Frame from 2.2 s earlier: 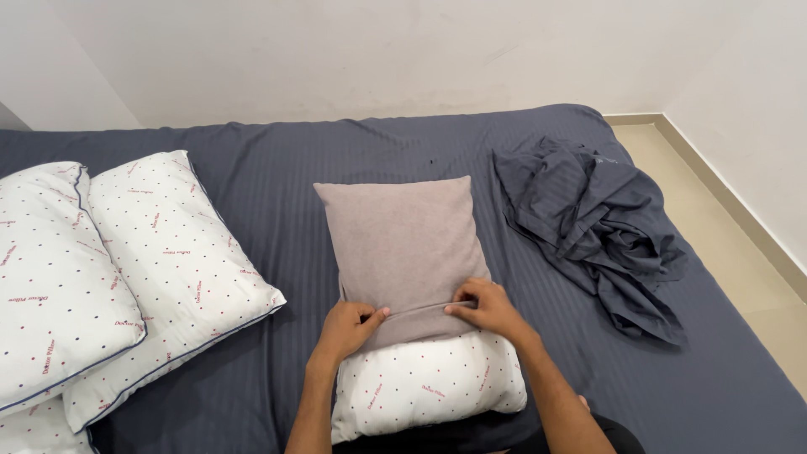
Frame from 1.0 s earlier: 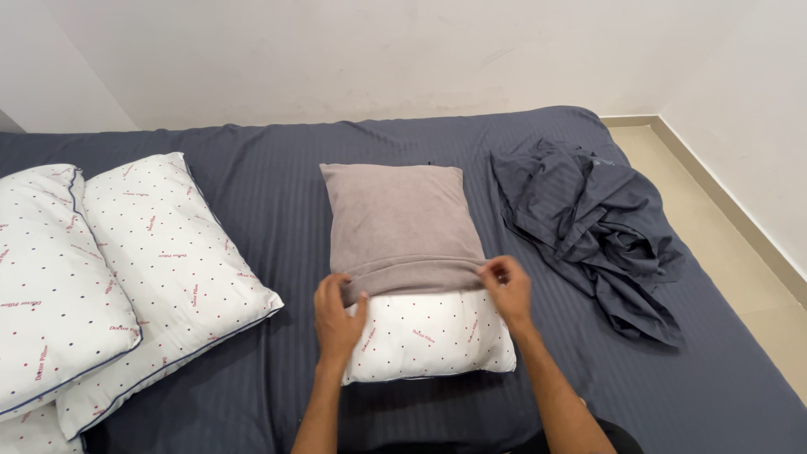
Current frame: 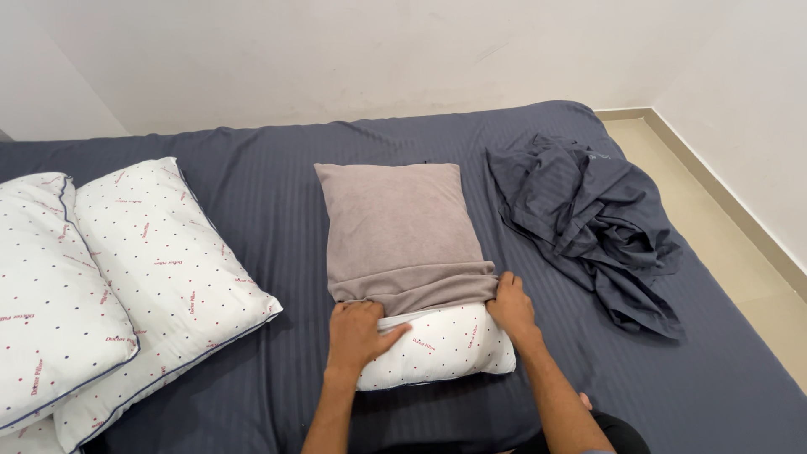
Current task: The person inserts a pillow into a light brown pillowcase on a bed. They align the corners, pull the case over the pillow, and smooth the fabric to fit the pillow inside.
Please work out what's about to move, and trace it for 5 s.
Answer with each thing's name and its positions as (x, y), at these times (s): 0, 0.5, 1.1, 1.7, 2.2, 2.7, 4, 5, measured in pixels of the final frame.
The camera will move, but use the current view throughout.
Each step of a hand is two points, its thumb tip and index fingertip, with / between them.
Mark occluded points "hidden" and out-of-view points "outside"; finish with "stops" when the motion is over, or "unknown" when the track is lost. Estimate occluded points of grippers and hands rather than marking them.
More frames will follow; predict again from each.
light brown pillowcase: (400, 237) (402, 245) (402, 245) (402, 249) (403, 255) (408, 261) stops
white dotted pillow: (431, 346) (430, 352) (421, 353) (427, 362) (422, 370) (422, 377) (416, 378) (419, 386)
left hand: (411, 331)/(380, 317) (424, 351)/(400, 320) (340, 333)/(328, 318) (401, 352)/(406, 340) (388, 339)/(380, 332) (351, 320)/(346, 321) (367, 337)/(363, 317) (396, 330)/(392, 328)
right hand: (495, 300)/(502, 279) (502, 325)/(503, 287) (488, 316)/(498, 295) (459, 332)/(444, 322) (435, 314)/(443, 309) (466, 336)/(480, 337) (421, 325)/(427, 321) (419, 313)/(423, 310)

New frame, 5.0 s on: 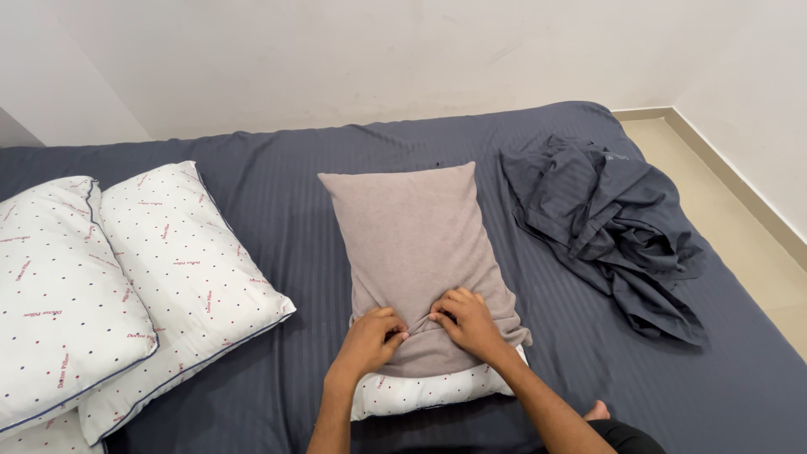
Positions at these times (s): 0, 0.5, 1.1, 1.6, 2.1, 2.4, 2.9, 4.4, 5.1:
light brown pillowcase: (419, 265) (412, 270) (415, 272) (413, 278) (404, 246) (405, 251) (403, 241) (402, 245) (403, 257)
white dotted pillow: (429, 391) (432, 396) (435, 391) (435, 400) (436, 351) (433, 361) (437, 338) (383, 350) (419, 359)
left hand: (406, 334)/(402, 331) (390, 338)/(388, 337) (351, 318)/(348, 323) (355, 330)/(343, 297) (361, 297)/(352, 280) (464, 370)/(453, 329) (425, 347)/(429, 312) (333, 316)/(329, 293) (373, 373)/(379, 344)
right hand: (429, 317)/(433, 314) (438, 328)/(442, 313) (496, 283)/(500, 286) (495, 287)/(489, 296) (480, 278)/(487, 261) (468, 324)/(467, 309) (489, 298)/(483, 277) (408, 356)/(410, 284) (420, 343)/(416, 297)

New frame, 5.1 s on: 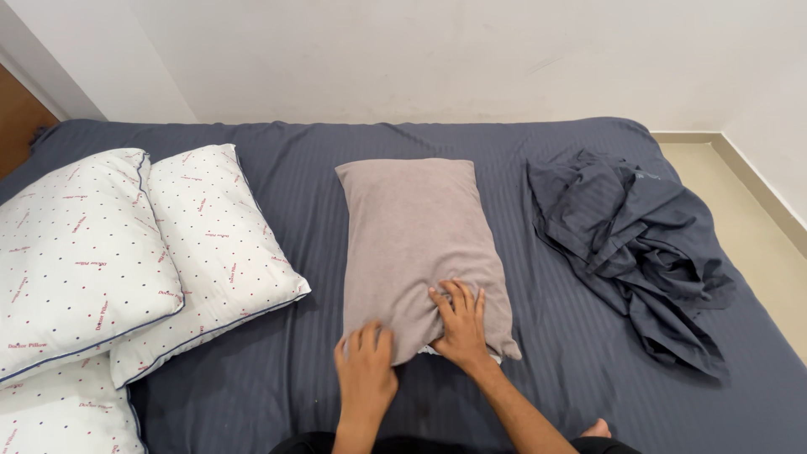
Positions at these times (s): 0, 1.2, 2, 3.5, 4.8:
light brown pillowcase: (420, 252) (417, 252) (423, 282) (439, 255) (443, 251)
white dotted pillow: (426, 352) (423, 362) hidden (443, 359) hidden
left hand: (380, 359)/(389, 331) (379, 349)/(390, 343) (422, 344)/(400, 328) (419, 359)/(416, 300) (387, 347)/(405, 302)
right hand: (429, 337)/(429, 291) (480, 355)/(468, 349) (478, 296)/(503, 288) (466, 344)/(448, 284) (523, 342)/(520, 317)

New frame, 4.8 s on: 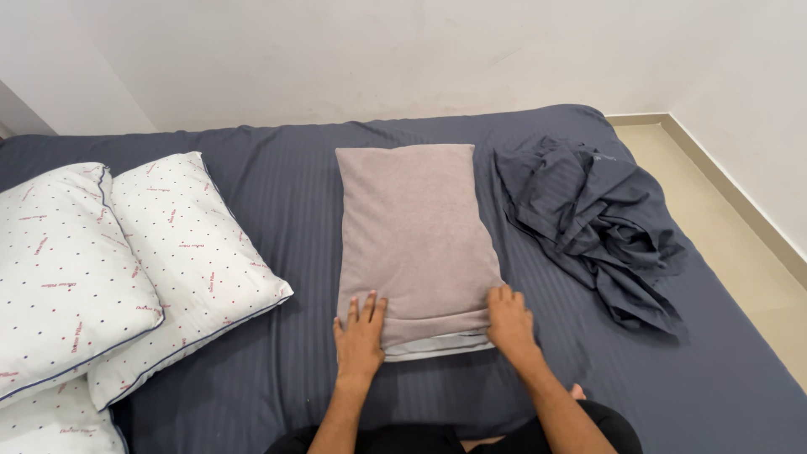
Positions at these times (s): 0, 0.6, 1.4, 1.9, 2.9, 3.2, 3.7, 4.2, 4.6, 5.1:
light brown pillowcase: (415, 243) (422, 258) (426, 261) (417, 251) (396, 234) (397, 237) (399, 241) (405, 245) (405, 241) (400, 240)
left hand: (368, 341)/(382, 296) (360, 361)/(368, 343) (363, 323)/(349, 319) (380, 290)/(358, 274) (329, 321)/(316, 321) (359, 345)/(326, 315) (348, 351)/(341, 341) (352, 351)/(358, 348) (368, 353)/(368, 335) (349, 340)/(355, 332)
right hand: (498, 323)/(493, 300) (516, 337)/(509, 321) (492, 314)/(501, 304) (458, 281)/(473, 255) (503, 307)/(508, 318) (481, 312)/(483, 280) (441, 319)/(434, 313) (442, 328)/(435, 325) (430, 342)/(424, 341) (497, 311)/(485, 301)

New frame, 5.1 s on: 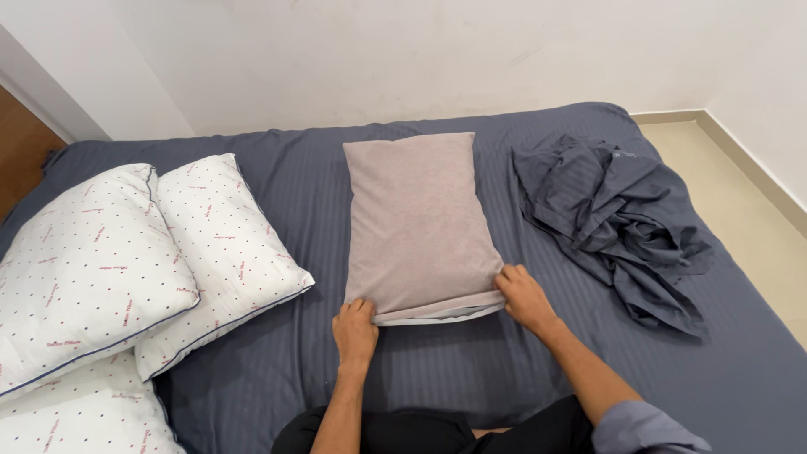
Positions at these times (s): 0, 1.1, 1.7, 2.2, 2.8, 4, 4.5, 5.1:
left hand: (366, 317)/(372, 310) (379, 316)/(384, 308) (368, 330)/(374, 325) (374, 335)/(380, 332) (411, 310)/(395, 309) (361, 299)/(352, 281) (384, 318)/(389, 302) (387, 328)/(391, 325)
right hand: (509, 297)/(498, 286) (459, 322)/(447, 321) (450, 306)/(449, 306) (459, 320)/(458, 324) (484, 263)/(504, 263) (449, 289)/(460, 241) (454, 302)/(444, 285) (453, 314)/(449, 312)

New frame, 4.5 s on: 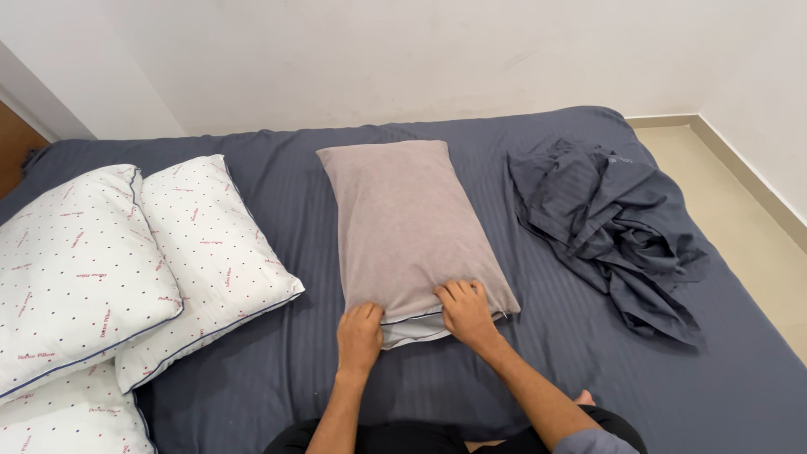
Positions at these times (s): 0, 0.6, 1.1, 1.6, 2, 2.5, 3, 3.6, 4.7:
light brown pillowcase: (409, 231) (407, 230) (407, 230) (411, 236) (405, 238) (402, 236) (403, 240) (404, 243) (405, 250)
left hand: (377, 323)/(382, 306) (380, 333)/(385, 329) (348, 320)/(348, 310) (354, 337)/(360, 332) (360, 344)/(365, 335) (368, 303)/(356, 305) (371, 314)/(364, 318) (352, 314)/(347, 320) (393, 320)/(373, 306)
right hand: (448, 306)/(438, 289) (447, 317)/(444, 316) (489, 296)/(483, 283) (492, 318)/(487, 315) (428, 336)/(424, 303) (422, 338)/(417, 336) (407, 336)/(398, 325) (461, 316)/(449, 299) (490, 311)/(487, 299)

